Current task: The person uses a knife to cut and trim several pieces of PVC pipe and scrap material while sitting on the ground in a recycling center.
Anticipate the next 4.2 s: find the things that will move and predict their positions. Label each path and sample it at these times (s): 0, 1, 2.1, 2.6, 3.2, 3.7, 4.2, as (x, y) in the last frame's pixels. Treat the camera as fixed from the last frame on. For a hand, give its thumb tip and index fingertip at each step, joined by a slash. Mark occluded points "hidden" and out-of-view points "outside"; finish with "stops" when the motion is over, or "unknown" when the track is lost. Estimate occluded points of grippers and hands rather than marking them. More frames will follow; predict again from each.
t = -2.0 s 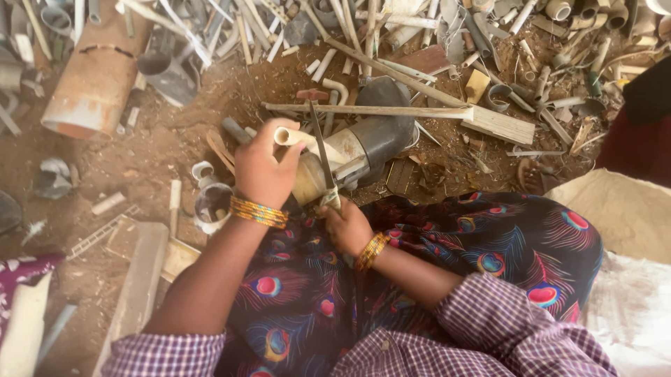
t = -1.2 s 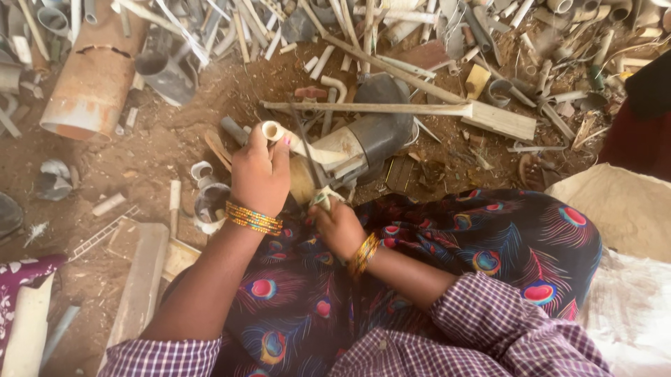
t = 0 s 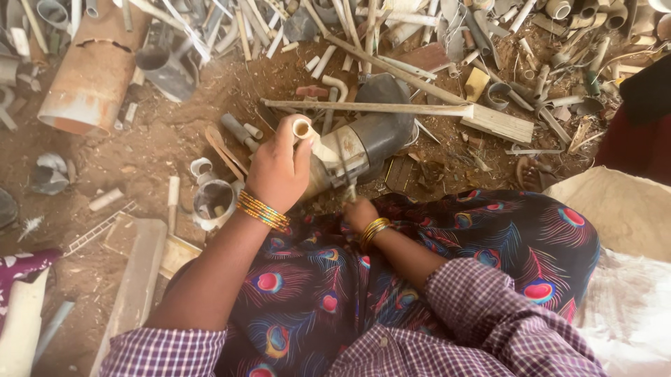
knife with cloth-wrapped handle: (346, 171) (348, 173) (392, 128) (489, 133) (490, 117) (446, 125) (460, 133)
long thin V-bent white pipe: (404, 76) (404, 76) (404, 76) (398, 55) (379, 25) (383, 88) (442, 230)
left hand: (313, 138)/(310, 121) (319, 163)/(324, 157) (253, 169)/(244, 149) (442, 117)/(466, 87) (438, 52)/(440, 26) (302, 93)/(310, 60) (459, 331)/(478, 304)
right hand: (339, 205)/(341, 211) (343, 207)/(343, 213) (388, 202)/(380, 204) (442, 185)/(430, 188) (448, 178)/(435, 177) (423, 183)/(415, 185) (434, 175)/(427, 184)

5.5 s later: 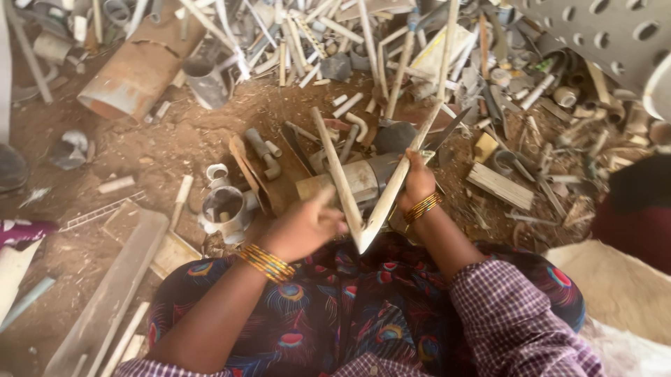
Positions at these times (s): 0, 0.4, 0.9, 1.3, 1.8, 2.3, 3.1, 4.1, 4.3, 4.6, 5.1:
knife with cloth-wrapped handle: (440, 138) (409, 144) (352, 187) (362, 199) (370, 187) (348, 204) (361, 212) (368, 217) (369, 212) (368, 217) (357, 218)
long thin V-bent white pipe: (396, 180) (376, 171) (360, 146) (366, 127) (367, 121) (350, 102) (373, 131) (347, 129) (340, 134) stops
left hand: (349, 229)/(329, 178) (360, 222)/(341, 197) (341, 214)/(335, 194) (342, 217)/(336, 198) (335, 224)/(328, 202) (331, 227)/(326, 202) (332, 224)/(329, 204) (341, 228)/(335, 213) (340, 227)/(331, 207) (340, 226)/(333, 210) (339, 226)/(333, 200)
right hand: (409, 148)/(400, 157) (390, 153)/(385, 166) (380, 234)/(377, 214) (382, 220)/(376, 202) (391, 227)/(386, 204) (385, 238)/(379, 214) (377, 244)/(374, 228) (377, 247)/(379, 239) (386, 246)/(384, 233) (385, 251)/(383, 234) (373, 250)/(370, 232)

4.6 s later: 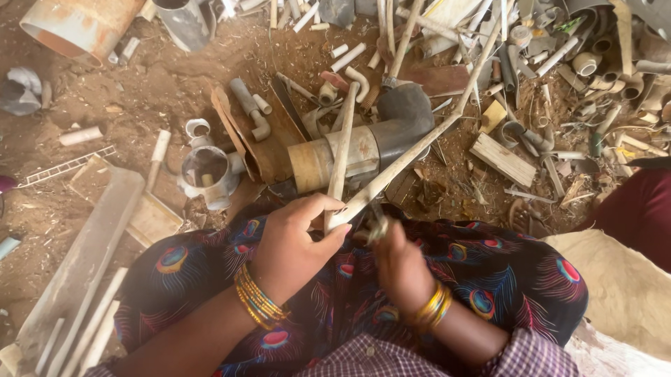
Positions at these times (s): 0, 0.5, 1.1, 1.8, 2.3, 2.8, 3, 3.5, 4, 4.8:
knife with cloth-wrapped handle: (374, 207) (364, 211) (337, 183) (355, 195) (350, 191) (355, 187) (357, 184) (372, 179) (347, 209) (342, 214)
long thin V-bent white pipe: (394, 169) (395, 167) (385, 162) (388, 166) (387, 173) (388, 181) (393, 176) (384, 146) (376, 148) (380, 164)
left hand: (349, 229)/(342, 209) (348, 230)/(343, 198) (309, 216)/(303, 191) (323, 225)/(323, 203) (318, 227)/(316, 206) (339, 237)/(330, 219) (340, 245)/(332, 220) (329, 239)/(327, 215) (327, 236)/(324, 213) (327, 236)/(317, 218)
right hand: (391, 247)/(390, 228) (379, 248)/(377, 228) (376, 220)/(368, 208) (382, 228)/(367, 237) (370, 231)/(367, 249) (375, 228)/(366, 245) (381, 226)/(370, 235) (384, 222)/(380, 234) (370, 230)/(361, 242) (364, 243)/(360, 252)

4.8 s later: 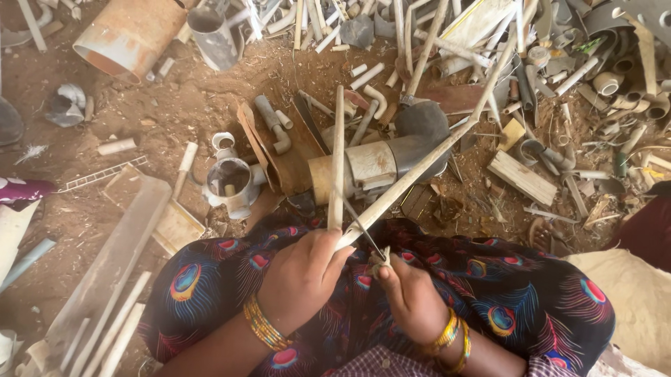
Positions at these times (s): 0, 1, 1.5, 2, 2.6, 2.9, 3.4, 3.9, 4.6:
knife with cloth-wrapped handle: (362, 227) (382, 226) (399, 208) (375, 223) (357, 228) (363, 241) (378, 197) (363, 233) (374, 186)
long thin V-bent white pipe: (405, 182) (407, 180) (409, 182) (413, 182) (412, 197) (409, 202) (406, 205) (408, 201) (408, 208)
left hand: (350, 251)/(340, 233) (350, 253)/(344, 237) (346, 263)/(352, 245) (354, 271)/(356, 255) (364, 296)/(366, 285) (364, 298)/(365, 293) (365, 294)/(361, 292) (364, 292)/(360, 289) (368, 298)/(365, 292)
right hand: (383, 258)/(379, 266) (394, 241)/(387, 246) (425, 229)/(423, 244) (408, 231)/(407, 245) (399, 230)/(403, 249) (405, 237)/(412, 258) (416, 215)/(430, 231) (404, 237)/(420, 258) (399, 199)/(412, 215)

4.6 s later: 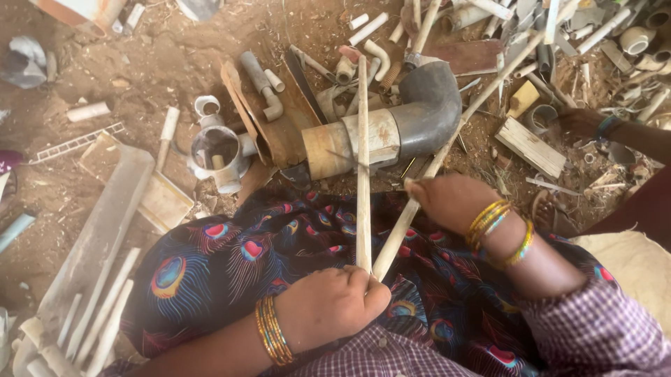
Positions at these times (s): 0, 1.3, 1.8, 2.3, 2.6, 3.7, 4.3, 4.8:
knife with cloth-wrapped handle: (377, 174) (386, 214) (367, 244) (359, 180) (348, 206) (336, 192) (343, 187) (333, 190)
long thin V-bent white pipe: (415, 201) (420, 196) (422, 194) (424, 195) (426, 194) (372, 161) (377, 164) (364, 157)
left hand: (370, 299)/(367, 293) (374, 295)/(374, 283) (374, 293)/(379, 280) (366, 295)/(376, 273) (372, 302)/(379, 287) (355, 294)/(370, 280) (361, 264)/(341, 222) (356, 246)/(347, 211)
right hand: (405, 189)/(418, 206) (419, 220)/(427, 249) (413, 259)/(424, 260) (396, 240)/(393, 191) (410, 251)/(377, 193) (377, 222)/(362, 172) (367, 216)/(369, 169) (375, 226)/(377, 180)

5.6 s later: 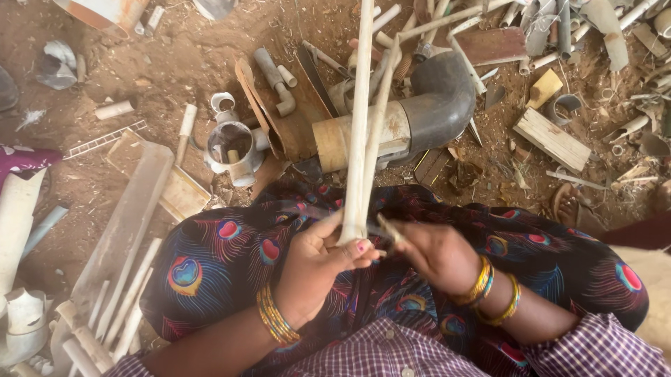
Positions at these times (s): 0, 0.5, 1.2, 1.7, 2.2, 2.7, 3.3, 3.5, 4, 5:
knife with cloth-wrapped handle: (351, 222) (353, 229) (369, 227) (370, 226) (374, 211) (365, 183) (381, 185) (346, 217) (367, 164) (377, 156)
left hand: (361, 242)/(360, 206) (362, 244)/(360, 206) (364, 246)/(359, 208) (360, 244)/(351, 211) (364, 249)/(357, 221) (367, 256)/(356, 226) (367, 259)/(355, 230) (362, 254)/(351, 221) (346, 249)/(334, 213) (352, 252)/(342, 207)
right hand: (398, 243)/(388, 222) (395, 244)/(388, 225) (394, 243)/(387, 221) (397, 245)/(392, 228) (402, 234)/(397, 213) (406, 224)/(402, 206) (405, 215)/(406, 202) (392, 241)/(386, 222) (397, 202)/(401, 196) (397, 195)/(401, 195)

